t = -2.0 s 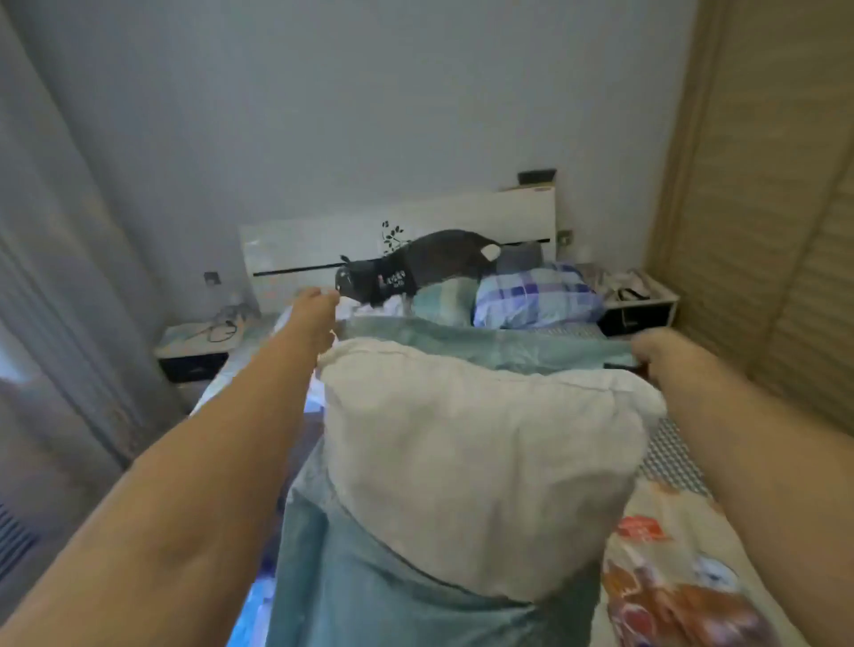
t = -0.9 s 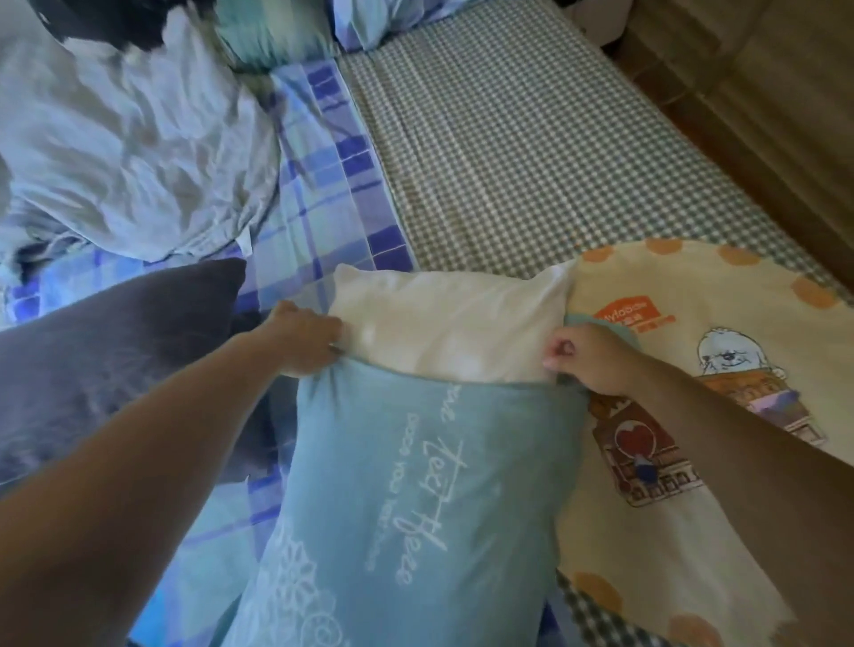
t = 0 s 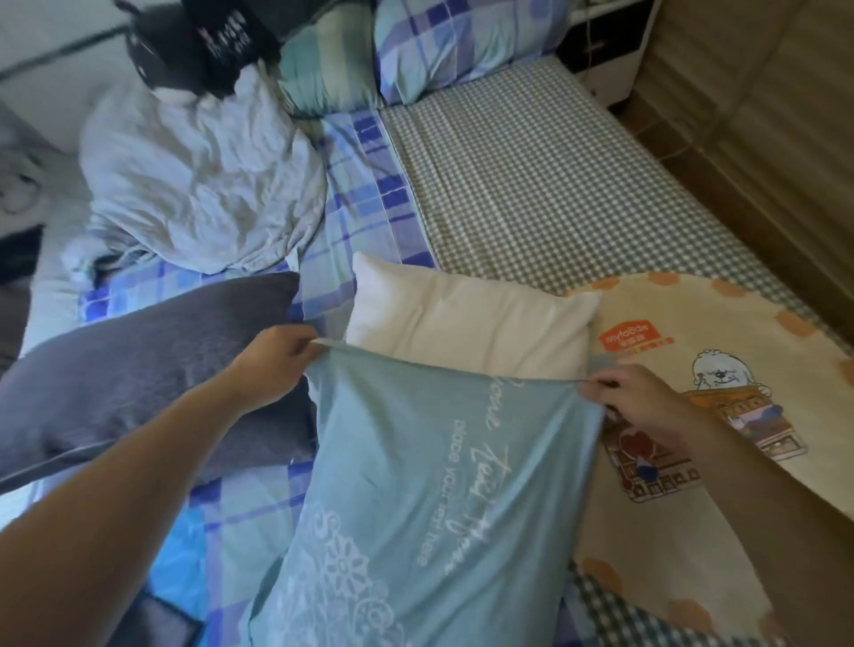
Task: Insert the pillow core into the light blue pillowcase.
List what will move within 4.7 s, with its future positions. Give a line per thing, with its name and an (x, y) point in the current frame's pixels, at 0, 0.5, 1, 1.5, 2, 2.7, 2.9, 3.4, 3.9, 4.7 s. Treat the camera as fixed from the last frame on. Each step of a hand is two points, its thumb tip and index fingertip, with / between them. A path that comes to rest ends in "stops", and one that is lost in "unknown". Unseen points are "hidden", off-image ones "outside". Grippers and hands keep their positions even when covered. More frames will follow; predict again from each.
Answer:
white pillow core: (467, 327) outside hidden hidden (635, 528) (639, 535) (595, 447) (603, 442) (440, 522) (326, 594)
light blue pillowcase: (434, 500) (327, 520) (311, 446) outside outside (425, 567) (424, 568) (428, 554) outside outside
left hand: (319, 343)/(309, 364) outside unknown
right hand: (581, 392)/(576, 403) outside unknown

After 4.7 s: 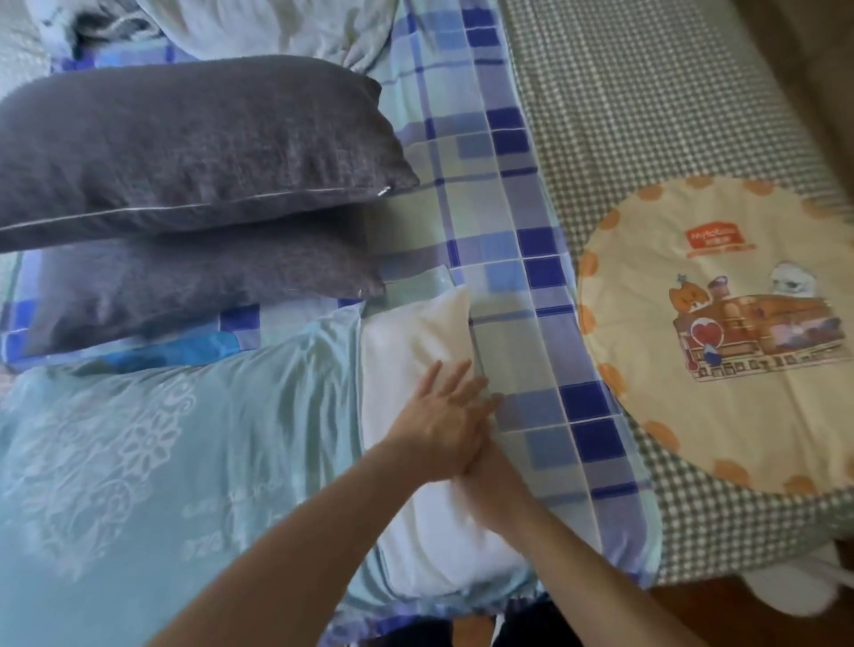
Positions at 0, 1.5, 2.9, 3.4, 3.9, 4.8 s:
white pillow core: (416, 414) (600, 466) (374, 515) (371, 506) (384, 494) (458, 574)
light blue pillowcase: (187, 480) (505, 448) (498, 533) (493, 475) (494, 470) (543, 474)
left hand: (485, 422)/(496, 395) (608, 333)/(611, 322) (363, 549)/(345, 491) (371, 524)/(358, 476) (387, 505)/(367, 482) (457, 416)/(386, 317)
right hand: (458, 457)/(450, 451) (680, 512)/(681, 519) (482, 426)/(468, 365) (488, 338)/(502, 283) (442, 355)/(438, 340) (477, 358)/(464, 389)

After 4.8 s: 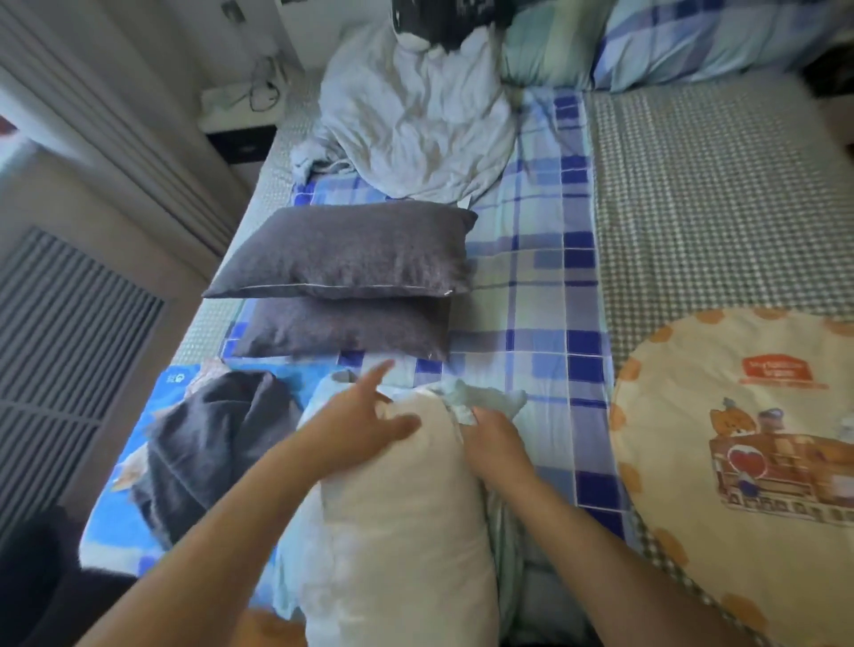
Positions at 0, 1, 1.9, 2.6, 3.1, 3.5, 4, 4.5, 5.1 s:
white pillow core: (407, 527) (345, 580) (326, 537) (314, 526) (323, 531) (334, 529) (310, 536) (308, 530) (317, 528)
light blue pillowcase: (491, 500) (306, 466) (271, 435) (249, 434) (256, 433) (260, 431) (238, 437) (243, 432) (245, 439)
left hand: (419, 426)/(403, 368) (391, 481)/(395, 466) (386, 430)/(379, 438) (352, 396)/(387, 409) (356, 421)/(382, 422) (362, 442)/(373, 439) (371, 432)/(339, 436) (352, 416)/(354, 422) (363, 416)/(374, 420)
right hand: (463, 409)/(454, 429) (394, 506)/(395, 493) (400, 463)/(398, 473) (392, 464)/(368, 451) (399, 447)/(400, 444) (411, 436)/(422, 435) (409, 460)/(365, 449) (356, 449)/(376, 405) (368, 438)/(386, 403)

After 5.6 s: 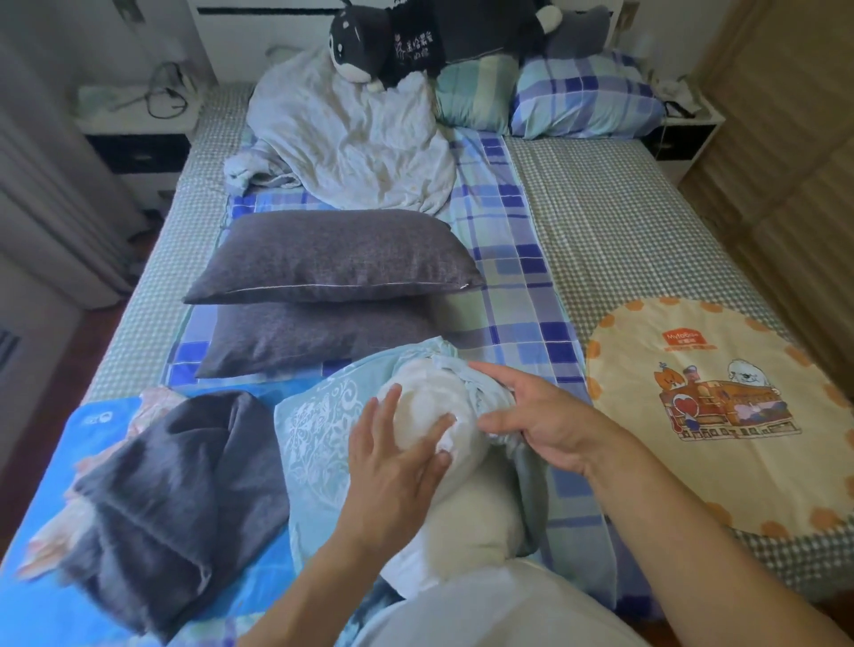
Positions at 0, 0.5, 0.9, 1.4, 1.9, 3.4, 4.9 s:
white pillow core: (447, 480) (466, 499) (464, 501) (464, 505) (467, 525) (533, 511) (584, 490)
light blue pillowcase: (334, 447) (348, 453) (362, 439) (371, 430) (382, 438) (491, 392) (526, 385)
left hand: (440, 449)/(446, 417) (465, 431)/(465, 409) (469, 456)/(477, 413) (475, 401)/(495, 409) (467, 440)/(492, 441) (514, 397)/(504, 425) (518, 428)/(525, 428)
right hand: (472, 425)/(462, 368) (490, 419)/(478, 370) (501, 430)/(506, 406) (458, 438)/(495, 405) (475, 443)/(499, 471) (599, 281)/(612, 284) (612, 352)/(620, 352)

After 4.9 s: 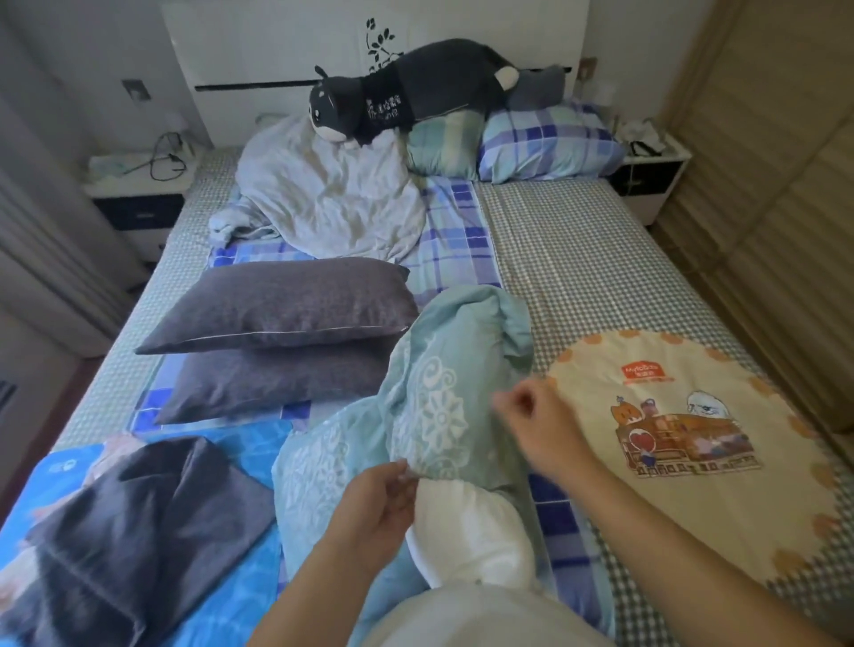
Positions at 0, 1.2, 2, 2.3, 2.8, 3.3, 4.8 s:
white pillow core: (470, 534) (302, 521) (269, 552) (262, 589) (283, 569) (284, 545) (273, 554)
light blue pillowcase: (420, 427) (238, 463) (64, 468) (74, 521) (79, 503) (99, 475) (100, 453)
left hand: (412, 471)/(416, 471) (253, 507)/(259, 483) (198, 472)/(192, 470) (266, 444)/(259, 445) (289, 463)/(303, 424) (253, 434)/(300, 400) (293, 372)/(294, 388)
right hand: (495, 394)/(509, 393) (307, 592)/(286, 581) (349, 394)/(356, 347) (303, 448)/(297, 420) (351, 428)/(351, 421) (361, 439)/(332, 439) (303, 427)/(297, 394)

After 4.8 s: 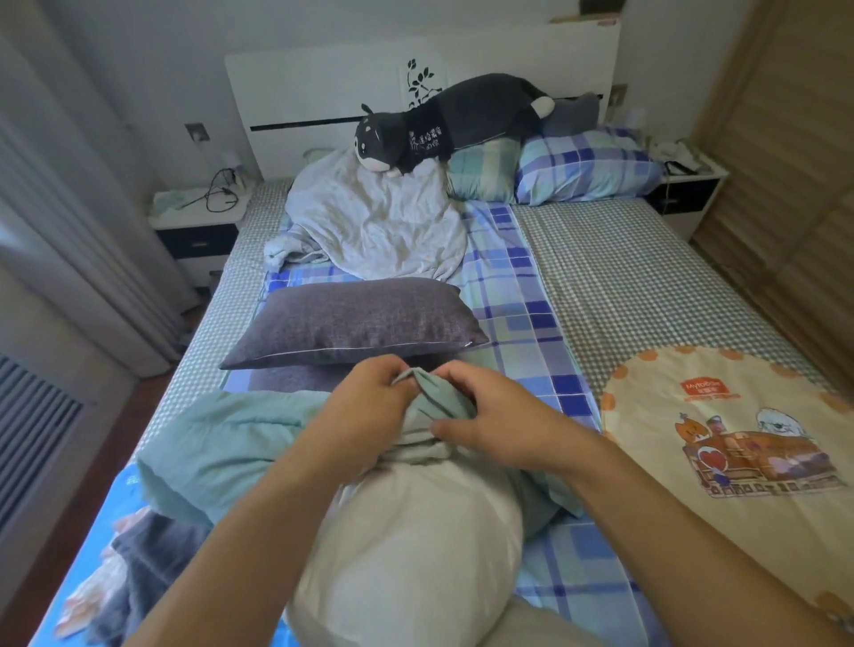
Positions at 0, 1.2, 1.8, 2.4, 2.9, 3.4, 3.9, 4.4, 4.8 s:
white pillow core: (414, 547) (418, 550) (425, 542) (416, 544) (422, 544) (432, 549) (430, 514) (422, 419) (445, 425)
light blue pillowcase: (260, 447) (263, 429) (277, 416) (274, 422) (276, 426) (269, 438) (309, 411) (467, 418) (483, 416)
left hand: (414, 377)/(418, 392) (428, 429)/(438, 390) (437, 410)/(447, 381) (432, 414)/(420, 387) (452, 427)/(464, 411) (405, 415)/(409, 390) (388, 465)/(397, 446) (422, 367)/(426, 360) (436, 394)/(442, 381)
right hand: (432, 427)/(423, 397) (457, 394)/(469, 378) (457, 413)/(458, 416) (457, 434)/(472, 446) (468, 413)/(455, 371) (444, 433)/(455, 437) (419, 474)/(383, 392) (458, 349)/(453, 319) (493, 417)/(464, 341)

